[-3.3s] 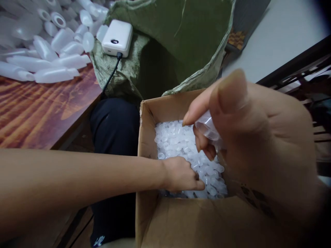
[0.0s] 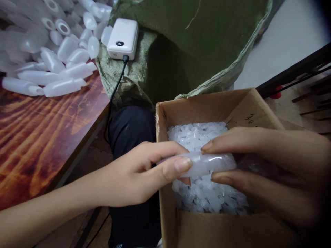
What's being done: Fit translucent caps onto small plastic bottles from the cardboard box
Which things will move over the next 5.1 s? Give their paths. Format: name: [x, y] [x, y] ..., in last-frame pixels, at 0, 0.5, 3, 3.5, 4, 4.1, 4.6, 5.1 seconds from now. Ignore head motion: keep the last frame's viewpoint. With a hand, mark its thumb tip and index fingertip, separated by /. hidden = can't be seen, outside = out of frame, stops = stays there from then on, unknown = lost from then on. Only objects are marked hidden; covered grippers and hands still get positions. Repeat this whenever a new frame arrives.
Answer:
small translucent plastic bottle: [190, 164] [186, 169] hidden hidden hidden hidden hidden hidden
translucent cap: [222, 163] [216, 172] hidden hidden hidden hidden hidden hidden
small translucent plastic bottle: hidden hidden [190, 173] [176, 185] [174, 184] [175, 186] [180, 197] [180, 197]
translucent cap: hidden hidden [243, 169] [223, 179] [207, 186] [208, 190] [211, 202] [209, 202]
left hand: [192, 163]/[193, 183] [187, 168]/[188, 174] [194, 177]/[195, 178] [186, 159]/[168, 196] [185, 154]/[168, 186] [184, 155]/[167, 188] [189, 164]/[168, 193] [189, 165]/[168, 194]

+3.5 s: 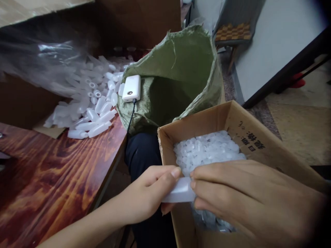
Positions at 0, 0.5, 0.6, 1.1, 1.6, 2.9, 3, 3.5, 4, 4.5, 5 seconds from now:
small translucent plastic bottle: [177, 191] [175, 190] [176, 191] [180, 199] [179, 199] hidden hidden hidden hidden hidden hidden
translucent cap: [205, 180] [198, 189] [197, 190] [201, 200] [200, 201] hidden hidden hidden hidden hidden hidden
small translucent plastic bottle: hidden hidden hidden hidden hidden hidden hidden hidden [193, 155] [188, 168] [184, 157]
translucent cap: hidden hidden hidden hidden hidden [302, 146] [301, 144] hidden [213, 158] [201, 166] [196, 169]
small translucent plastic bottle: hidden hidden hidden hidden hidden hidden hidden [254, 206] [178, 149] [182, 149] [173, 140]
left hand: [180, 169]/[174, 201] [178, 165]/[172, 193] [178, 166]/[172, 194] [182, 172]/[173, 199] [181, 173]/[173, 200] [246, 215]/[250, 218] [240, 218]/[250, 221] [251, 221]/[245, 202] [192, 152]/[189, 154] [198, 158]/[197, 153] [183, 138]/[179, 133]

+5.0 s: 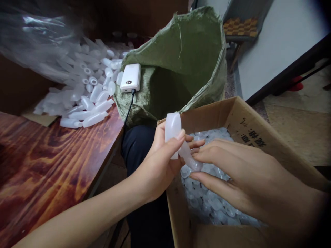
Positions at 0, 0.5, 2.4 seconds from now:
small translucent plastic bottle: [184, 151] [180, 150] [173, 159]
translucent cap: [195, 164] [198, 159] [182, 166]
small translucent plastic bottle: [173, 133] [164, 136] [159, 141]
left hand: [185, 131]/[180, 126] [178, 126]/[177, 135] [165, 131]/[171, 139]
right hand: [197, 173]/[196, 169] [207, 169]/[195, 163] [204, 196]/[186, 166]

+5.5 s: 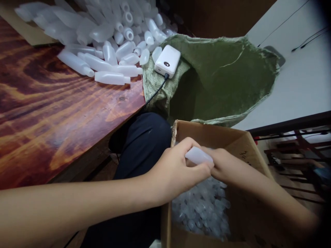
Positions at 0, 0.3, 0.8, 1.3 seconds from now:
small translucent plastic bottle: [199, 157] [202, 157] [200, 154] [195, 150]
translucent cap: hidden [207, 150] [221, 151] [217, 149]
left hand: [215, 164]/[204, 159] [218, 163]/[209, 159] [214, 159]/[202, 155] [210, 141]/[203, 155]

